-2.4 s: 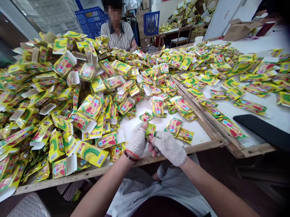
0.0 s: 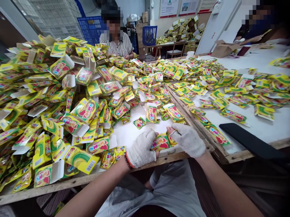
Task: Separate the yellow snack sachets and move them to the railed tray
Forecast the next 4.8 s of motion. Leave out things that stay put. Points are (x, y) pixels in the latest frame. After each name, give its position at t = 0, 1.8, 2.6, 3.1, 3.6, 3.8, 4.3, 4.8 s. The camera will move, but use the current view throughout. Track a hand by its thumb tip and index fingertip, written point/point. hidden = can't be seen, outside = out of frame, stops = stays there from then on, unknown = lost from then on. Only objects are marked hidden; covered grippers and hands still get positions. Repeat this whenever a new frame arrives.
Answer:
small green sachet: (140, 123) (140, 123) (152, 125) (147, 136) stops
small yellow sachet: (120, 153) (123, 153) (137, 126) (139, 139) stops
open yellow box with green swirl: hidden hidden hidden hidden hidden (197, 86) (142, 116) (131, 115)
left hand: (159, 152)/(158, 138) (118, 158)/(120, 152) (135, 124)/(133, 126) (138, 127)/(137, 125) (136, 124)/(137, 123) (140, 123)/(137, 121) (136, 120)/(140, 110) (126, 112)/(133, 107)
right hand: (168, 128)/(171, 134) (172, 118)/(169, 117) (154, 129)/(153, 130) unknown

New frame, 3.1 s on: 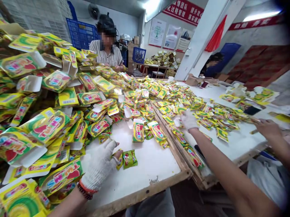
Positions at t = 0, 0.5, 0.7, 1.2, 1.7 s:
open yellow box with green swirl: hidden hidden (178, 109) (126, 137) (113, 135)
left hand: (120, 150)/(118, 147) (118, 145)/(119, 143) (122, 144)/(120, 141) (118, 143)/(124, 130) (108, 133)/(117, 126)

